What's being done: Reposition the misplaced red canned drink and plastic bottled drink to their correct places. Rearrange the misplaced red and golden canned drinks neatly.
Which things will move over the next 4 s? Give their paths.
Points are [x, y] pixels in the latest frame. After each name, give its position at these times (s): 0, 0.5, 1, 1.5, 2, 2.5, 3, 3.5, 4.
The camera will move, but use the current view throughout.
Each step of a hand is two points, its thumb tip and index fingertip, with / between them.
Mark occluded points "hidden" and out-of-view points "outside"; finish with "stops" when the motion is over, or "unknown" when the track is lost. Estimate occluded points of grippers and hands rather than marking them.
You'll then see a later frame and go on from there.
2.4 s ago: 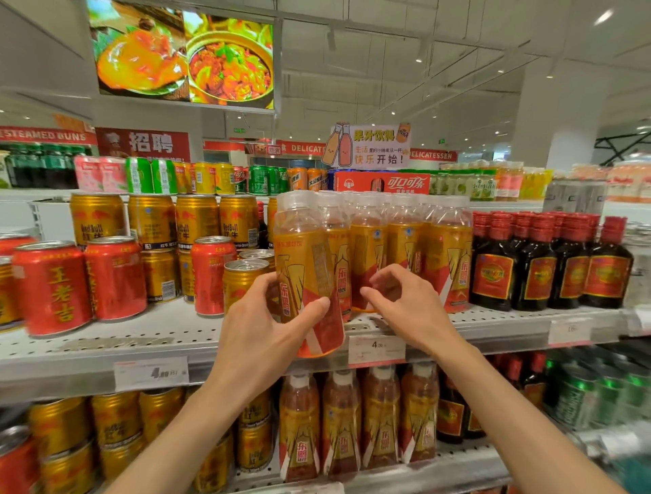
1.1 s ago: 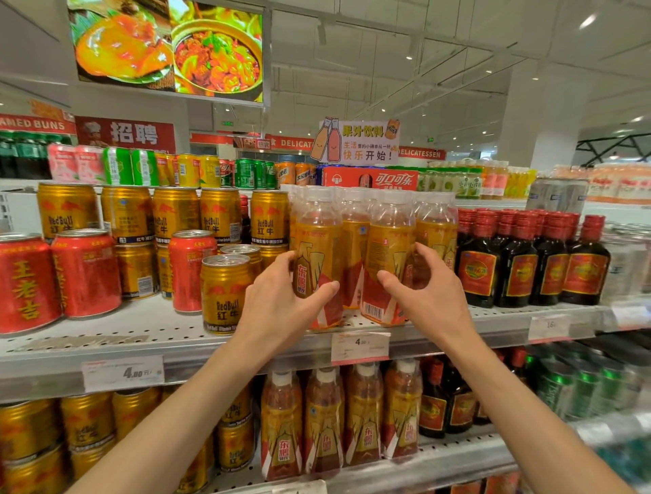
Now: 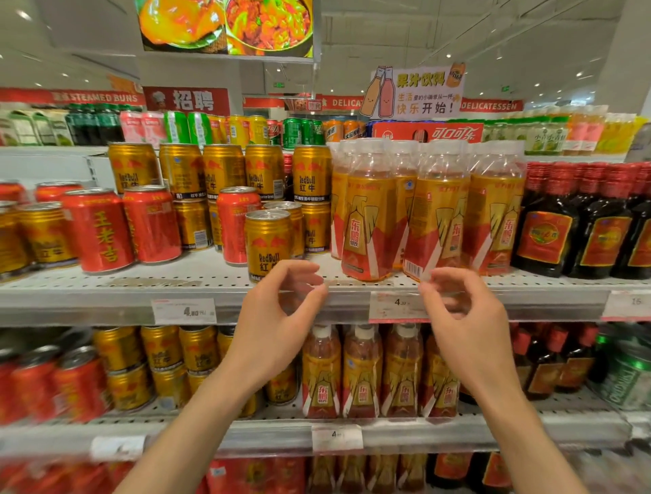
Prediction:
red herbal tea can: [238, 224] [238, 224] [236, 226] [224, 226] [137, 245] [78, 297] outside outside outside
left hand: [324, 287]/[323, 271] [200, 269]/[198, 257] [241, 214]/[230, 181] [229, 214]/[203, 198] [102, 239]/[105, 195] [6, 291]/[29, 255] outside outside outside
right hand: [425, 284]/[429, 273] [300, 263]/[299, 257] [241, 225]/[265, 214] [253, 227]/[273, 218] [132, 285]/[170, 241] [53, 345]/[83, 287] outside outside outside

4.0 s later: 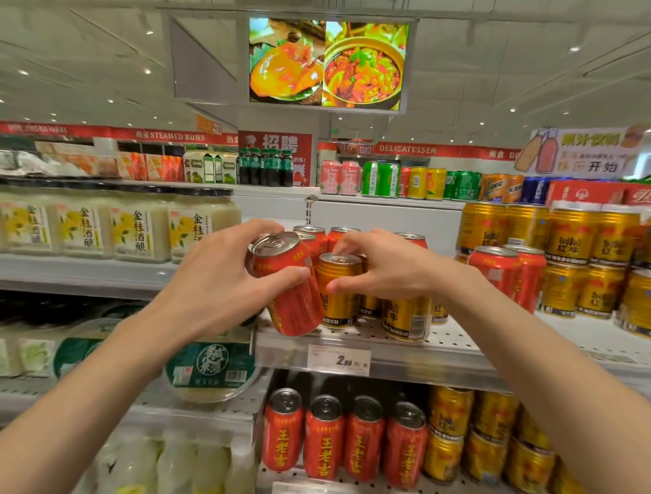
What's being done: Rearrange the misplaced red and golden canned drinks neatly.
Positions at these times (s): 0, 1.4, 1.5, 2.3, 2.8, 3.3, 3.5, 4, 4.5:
red herbal tea can: [288, 283] [347, 286] [354, 287] [374, 287] stops
red herbal tea can: [492, 273] [492, 273] [492, 273] [492, 273] [492, 273] [492, 273] [490, 289] [497, 291] [506, 293]
gold Red Bull can: [339, 290] [423, 315] [439, 323] [585, 306] [568, 297] hidden hidden hidden hidden
gold Red Bull can: [407, 314] [407, 314] [407, 314] [423, 295] [424, 294] [426, 300] [427, 301] [428, 302] [437, 303]
left hand: [314, 267]/[290, 224] [365, 265]/[344, 230] [375, 262]/[359, 236] [436, 293]/[428, 270] [438, 291]/[429, 268] [440, 294]/[424, 264] [441, 295]/[420, 264] [443, 294]/[423, 264] [446, 292]/[424, 271]
right hand: [324, 285]/[329, 252] [431, 310]/[425, 271] [443, 313]/[440, 276] [569, 289]/[585, 271] [562, 286]/[582, 268] [523, 267]/[529, 249] [487, 267]/[505, 253] [496, 272]/[531, 265] [506, 271]/[545, 265]

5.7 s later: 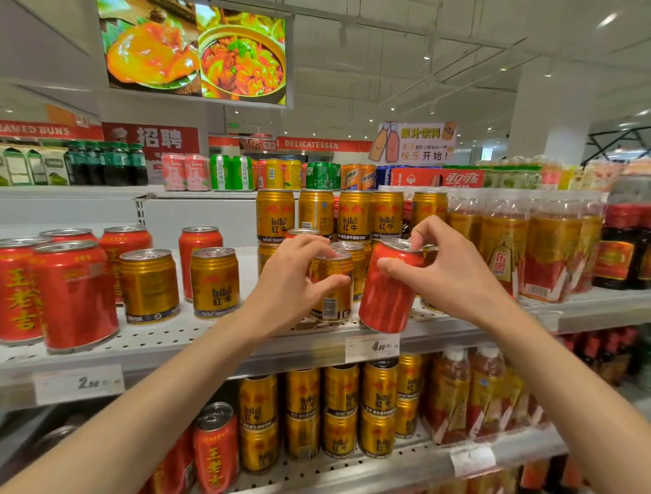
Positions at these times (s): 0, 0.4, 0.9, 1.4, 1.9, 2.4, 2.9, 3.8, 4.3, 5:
red herbal tea can: [392, 285] [372, 287] [263, 285] [244, 288] [212, 289] [130, 274] [126, 274] [136, 263] stops
gold Red Bull can: [332, 286] [316, 287] stops
gold Red Bull can: [148, 285] [148, 285] [145, 289] [147, 284] [80, 284] outside [4, 336] outside [66, 326] [357, 282]
left hand: [348, 275]/[337, 256] [274, 269]/[273, 251] [169, 268]/[144, 257] [180, 278]/[154, 255] [130, 280]/[139, 223] [75, 327]/[94, 256] [85, 326]/[96, 262] [81, 327]/[95, 263] [151, 311]/[159, 253] [320, 238]/[319, 222]
right hand: [381, 261]/[414, 251] [363, 260]/[395, 247] [252, 254]/[288, 240] [230, 259]/[268, 245] [202, 259]/[235, 243] [104, 253]/[141, 232] [130, 251]/[144, 234] [184, 276]/[204, 252] [180, 336]/[189, 281] [360, 309]/[369, 261]

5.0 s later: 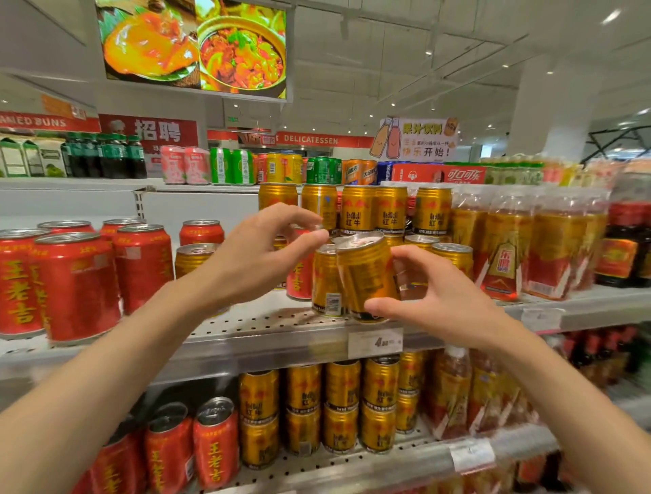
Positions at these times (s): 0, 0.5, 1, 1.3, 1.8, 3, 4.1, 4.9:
red herbal tea can: [302, 267] [302, 267] [302, 267] [302, 267] [301, 262] [196, 275] [183, 263] [183, 263]
gold Red Bull can: [328, 280] [337, 280] [336, 280] [332, 282] [332, 282] [332, 282] [337, 284] [342, 278]
gold Red Bull can: [367, 277] [394, 271] [385, 268] [363, 256] stops
gold Red Bull can: [195, 262] [195, 262] [195, 262] [197, 269] [199, 280] [105, 298] [279, 278] [284, 272]
left hand: [326, 233]/[324, 217] [342, 282]/[336, 247] [337, 279]/[335, 241] [262, 260]/[261, 235] [217, 262]/[205, 247] [131, 282]/[87, 268] [300, 263]/[276, 253] [233, 312]/[227, 286]
right hand: [366, 305]/[375, 256] [378, 288]/[414, 246] [387, 279]/[410, 241] [351, 251]/[358, 239] [286, 236]/[309, 223] [182, 246]/[207, 232] [312, 272]/[309, 240] [326, 296]/[339, 258]

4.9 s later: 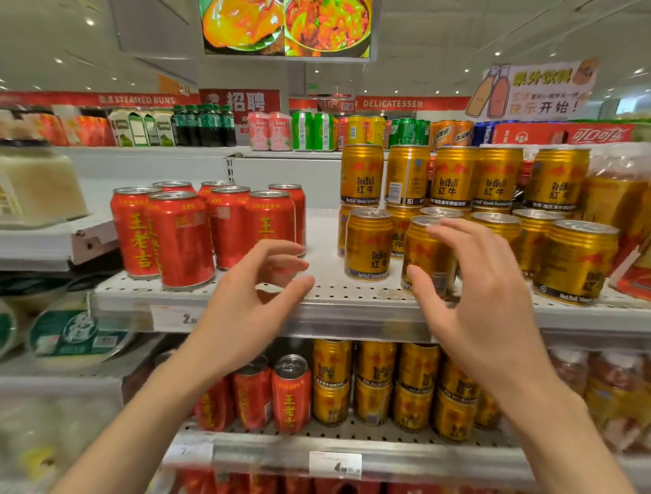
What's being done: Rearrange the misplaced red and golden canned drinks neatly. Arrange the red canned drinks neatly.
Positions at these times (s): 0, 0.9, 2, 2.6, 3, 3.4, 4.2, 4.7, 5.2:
red herbal tea can: [181, 239] [181, 239] [166, 240] [157, 236] [179, 240] [182, 240] [187, 241] stops
red herbal tea can: [231, 225] [231, 225] [231, 225] [231, 225] [231, 225] [231, 225] [227, 228] [222, 237] [219, 238]
red herbal tea can: [271, 222] [271, 222] [271, 222] [271, 222] [258, 236] stops
red herbal tea can: [135, 231] [135, 231] [122, 233] [98, 239] [94, 243] stops
left hand: [312, 278]/[307, 252] [70, 348]/[80, 324] [133, 225]/[143, 187] [139, 228]/[158, 176] [189, 221]/[201, 194] [190, 219]/[202, 193] [193, 219]/[204, 191] [188, 218]/[205, 192] [187, 217]/[201, 195]
right hand: [412, 272]/[430, 230] [224, 374]/[224, 359] [146, 225]/[180, 188] [185, 206]/[200, 171] [236, 216]/[256, 188] [246, 216]/[256, 187] [213, 211]/[229, 189] [192, 209]/[233, 193] [200, 214]/[232, 194]

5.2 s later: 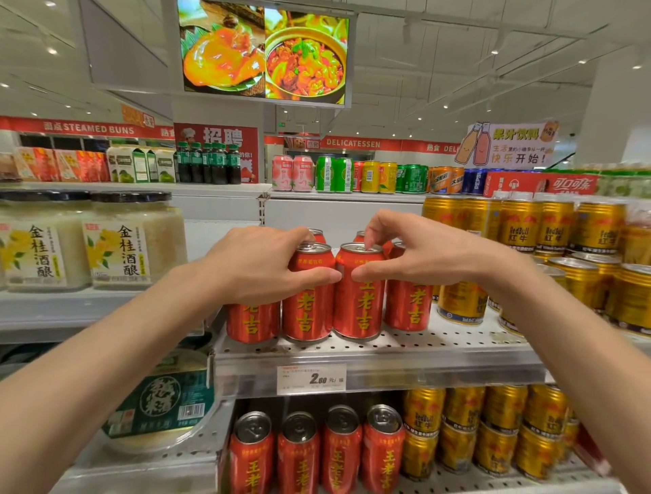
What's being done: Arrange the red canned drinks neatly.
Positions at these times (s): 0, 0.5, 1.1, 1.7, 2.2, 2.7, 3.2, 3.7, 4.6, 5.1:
red herbal tea can: hidden hidden hidden [264, 243] [267, 239] hidden hidden hidden hidden [237, 244]
red herbal tea can: [302, 236] [302, 236] [302, 236] [306, 238] [303, 237] hidden hidden hidden hidden [285, 244]
red herbal tea can: [372, 239] [372, 239] [372, 239] [372, 239] [372, 239] [372, 239] [349, 239] stops
left hand: [343, 273]/[318, 245] [343, 275]/[319, 246] [295, 217]/[290, 225] [289, 234]/[276, 232] [275, 238]/[283, 225] [325, 223]/[322, 224] [330, 235]/[330, 239] [331, 236]/[329, 238] [330, 228]/[314, 238] [279, 305]/[284, 270]
right hand: [351, 269]/[362, 246] [390, 281]/[379, 241] [346, 257]/[347, 238] [288, 231]/[305, 227] [309, 237]/[302, 229] [351, 228]/[356, 219] [340, 240]/[338, 230] [361, 210]/[360, 220] [360, 245]/[369, 238] [371, 318]/[382, 277]

